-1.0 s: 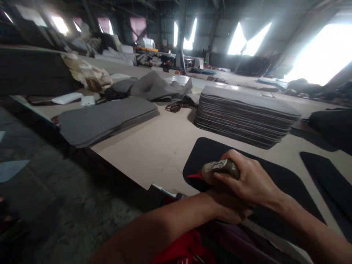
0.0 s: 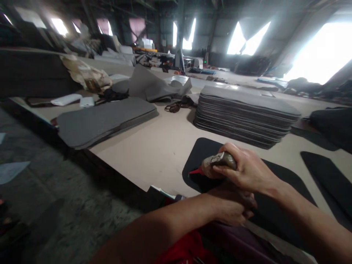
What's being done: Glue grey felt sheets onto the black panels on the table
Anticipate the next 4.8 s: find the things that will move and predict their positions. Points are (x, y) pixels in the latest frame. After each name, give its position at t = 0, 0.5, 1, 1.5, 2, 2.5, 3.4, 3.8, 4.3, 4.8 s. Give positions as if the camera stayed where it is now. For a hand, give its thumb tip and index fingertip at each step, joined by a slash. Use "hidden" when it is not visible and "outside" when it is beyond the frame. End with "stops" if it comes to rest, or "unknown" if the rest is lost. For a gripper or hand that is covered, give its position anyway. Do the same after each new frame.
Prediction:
glue bottle with red nozzle: (216, 165) (218, 153) (218, 134) (241, 137) (304, 160) outside outside outside outside outside
left hand: (252, 214)/(252, 212) (255, 216)/(254, 212) (255, 215)/(253, 211) (253, 214)/(255, 211) (250, 205)/(256, 208) (239, 193)/(241, 182) (243, 194)/(238, 179) (227, 181)/(224, 170) (227, 180)/(224, 169) (229, 181)/(224, 167)
right hand: (218, 165)/(221, 159) (219, 153)/(222, 148) (219, 134)/(226, 130) (242, 136)/(248, 132) (304, 159)/(313, 157) outside outside outside outside outside

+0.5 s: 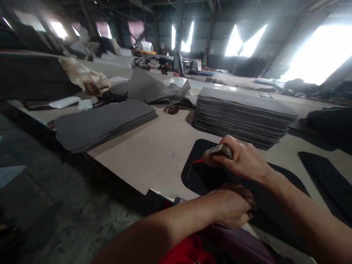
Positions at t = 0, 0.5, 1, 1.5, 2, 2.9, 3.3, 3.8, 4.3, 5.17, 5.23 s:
glue bottle with red nozzle: (216, 155) (217, 136) (241, 138) (307, 162) outside outside outside outside outside outside (340, 245)
left hand: (254, 218)/(253, 213) (254, 217)/(253, 213) (253, 216)/(254, 213) (249, 207)/(255, 209) (238, 195)/(241, 183) (242, 195)/(237, 181) (226, 183)/(223, 171) (226, 181)/(223, 171) (228, 183)/(223, 168) (217, 160)/(220, 160) (215, 160)/(220, 160)
right hand: (217, 155)/(221, 149) (217, 135)/(224, 132) (240, 138)/(246, 133) (302, 159)/(311, 158) outside outside outside outside outside (343, 248)/(348, 236) (327, 238)/(331, 226)

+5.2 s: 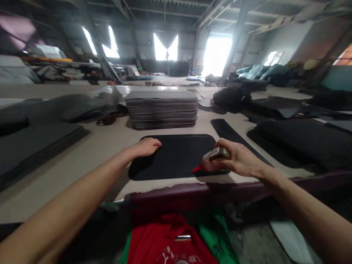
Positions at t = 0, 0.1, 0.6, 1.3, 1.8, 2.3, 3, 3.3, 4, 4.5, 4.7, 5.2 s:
glue bottle with red nozzle: (214, 159) (208, 159) (162, 162) (184, 160) (246, 140) (270, 137) (264, 125) (255, 132) stops
long dark grey felt strip: (234, 138) (234, 138) (234, 138) (234, 138) (234, 138) (234, 138) (234, 138) (234, 138) (240, 140) (240, 136) (241, 134) (248, 133)
right hand: (215, 160)/(216, 153) (209, 160)/(210, 153) (166, 163)/(167, 154) (186, 161)/(188, 153) (254, 136)/(252, 137) (282, 136)/(276, 138) (254, 128)/(263, 125) (249, 137)/(256, 134) (229, 141)/(235, 140) (231, 138)/(233, 142) (235, 137)/(236, 140) (243, 132)/(240, 132)

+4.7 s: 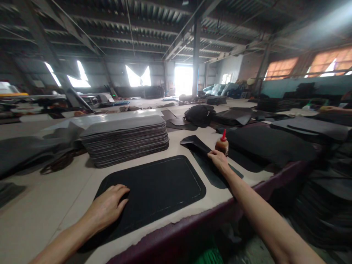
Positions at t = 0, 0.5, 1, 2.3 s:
long dark grey felt strip: (208, 153) (210, 153) (201, 153) (148, 187)
left hand: (126, 197)/(130, 193) (127, 195)/(130, 191) (175, 215)/(178, 194) (105, 207)/(113, 200)
right hand: (207, 154)/(209, 156) (211, 149)/(208, 149) (203, 134)/(207, 131) (197, 153)/(198, 150)

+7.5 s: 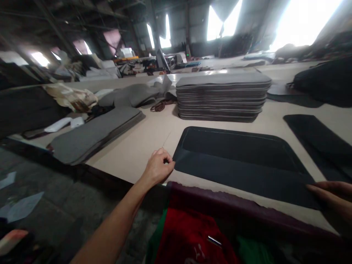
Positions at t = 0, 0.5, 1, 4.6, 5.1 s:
left hand: (172, 163)/(170, 165) (172, 163)/(173, 154) (174, 157)/(174, 152) unknown

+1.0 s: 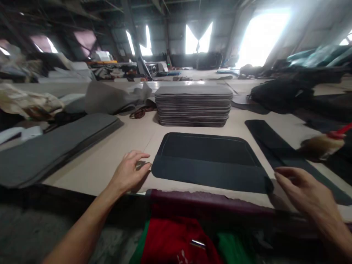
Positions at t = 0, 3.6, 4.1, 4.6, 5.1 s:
glue bottle with red nozzle: (321, 146) hidden hidden (184, 164) (171, 164)

